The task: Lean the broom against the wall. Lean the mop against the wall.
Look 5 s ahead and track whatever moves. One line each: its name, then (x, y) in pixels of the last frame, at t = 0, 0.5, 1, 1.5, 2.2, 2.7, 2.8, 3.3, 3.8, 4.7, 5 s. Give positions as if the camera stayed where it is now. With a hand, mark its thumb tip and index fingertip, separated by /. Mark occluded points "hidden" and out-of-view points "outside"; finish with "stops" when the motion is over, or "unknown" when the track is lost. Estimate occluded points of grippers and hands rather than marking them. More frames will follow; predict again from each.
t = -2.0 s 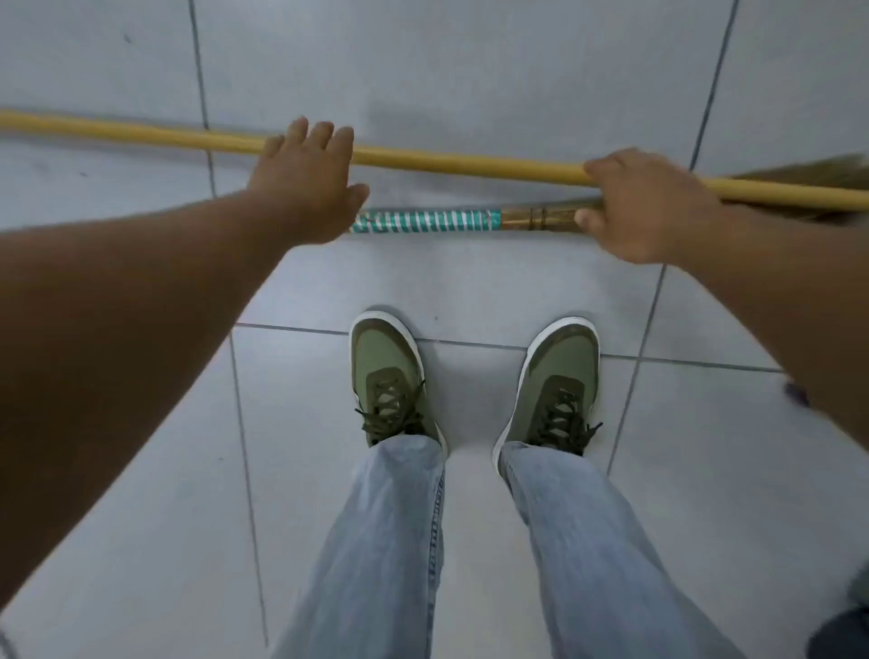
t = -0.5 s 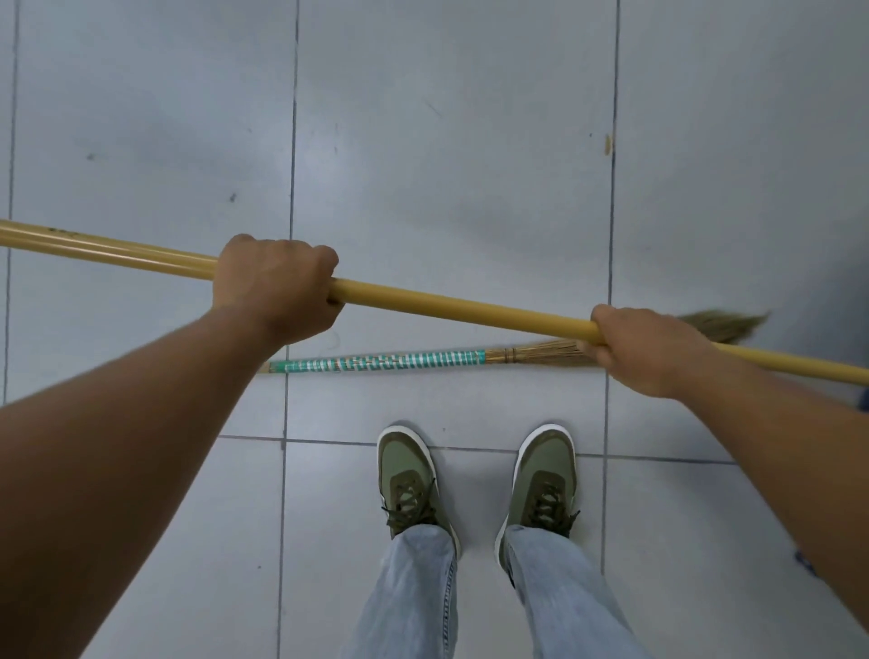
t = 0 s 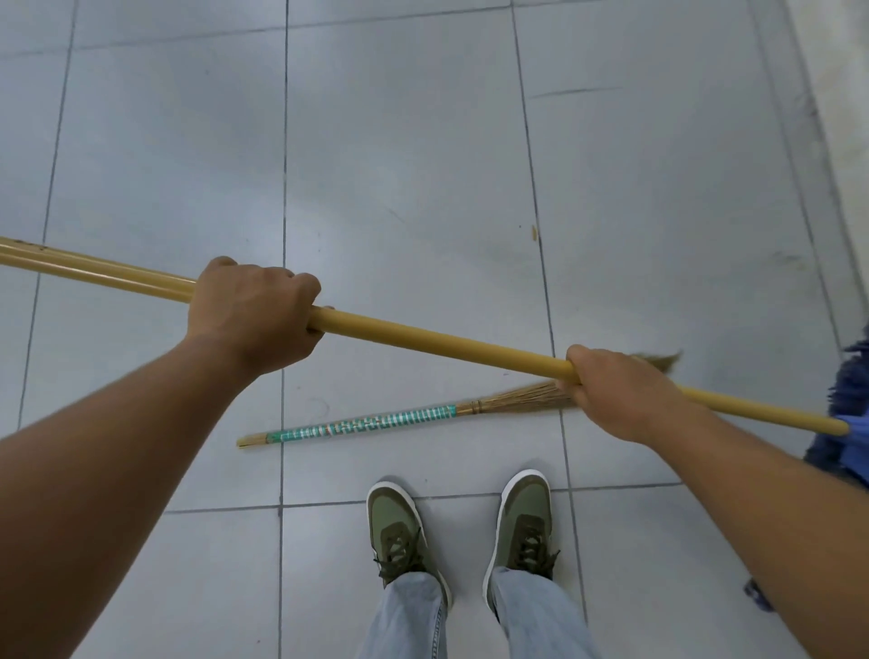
blue flat mop with yellow handle: (434, 342) (489, 354) (510, 337) hidden hidden hidden hidden hidden hidden hidden hidden
left hand: (323, 308)/(284, 318) (434, 331)/(414, 338) (397, 297)/(374, 303) unknown
right hand: (556, 375)/(576, 380) (556, 377)/(572, 378) (651, 402)/(676, 414) outside unknown

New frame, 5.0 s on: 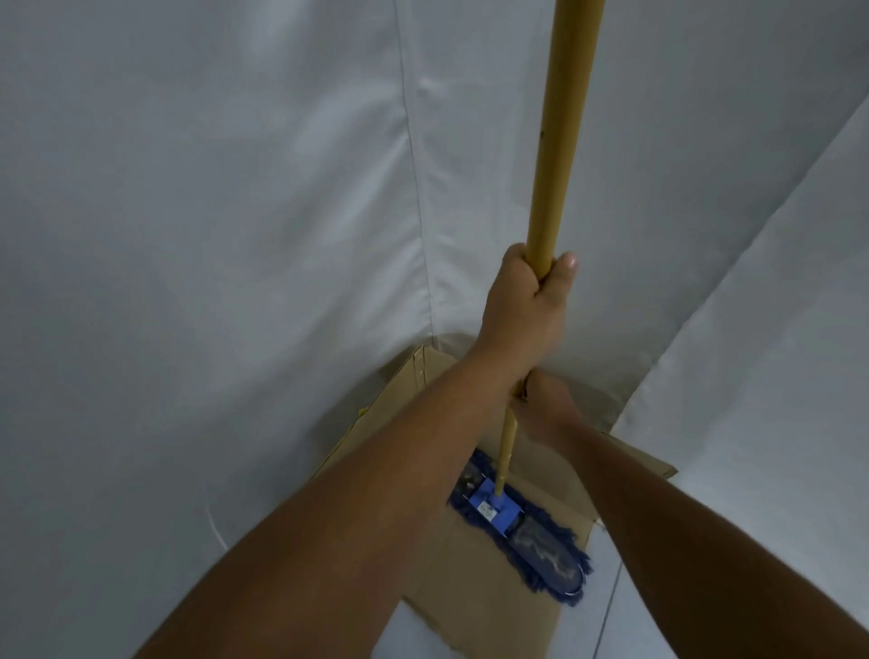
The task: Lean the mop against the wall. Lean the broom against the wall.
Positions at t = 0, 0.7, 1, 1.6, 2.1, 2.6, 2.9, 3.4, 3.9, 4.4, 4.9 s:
blue flat mop with yellow handle: (532, 306) (514, 289) (500, 281) (478, 272) stops
left hand: (570, 249)/(557, 266) (539, 228)/(526, 231) (522, 234)/(489, 229) (478, 274)/(456, 246) (437, 356)/(413, 305) unknown
right hand: (522, 398)/(519, 397) (503, 368)/(505, 364) (510, 345)/(515, 331) (500, 346)/(503, 318) (501, 393)/(497, 351) outside unknown

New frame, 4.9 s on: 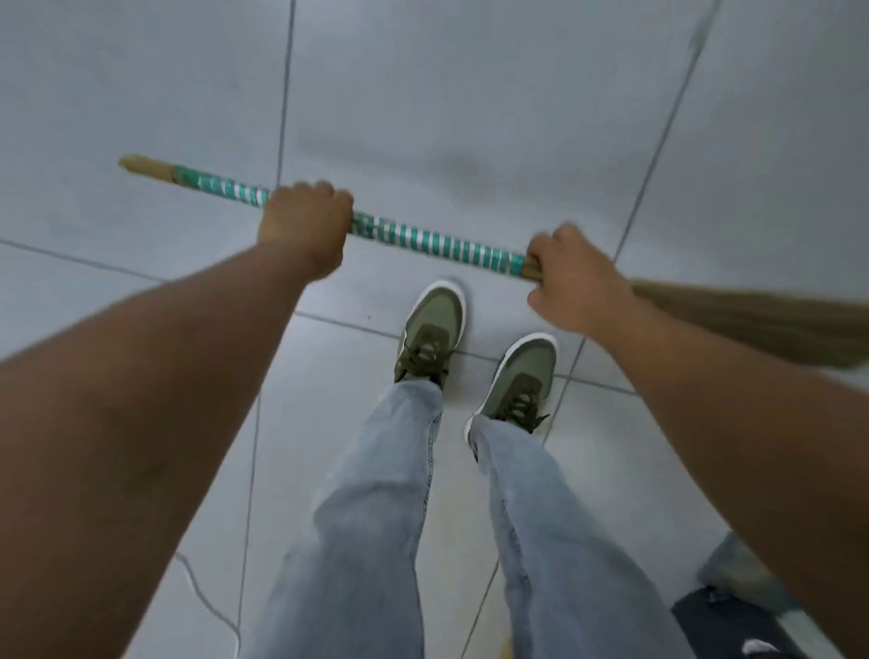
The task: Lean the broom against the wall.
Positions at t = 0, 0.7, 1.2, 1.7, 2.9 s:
grass broom with green striped handle: (527, 266) hidden outside outside outside

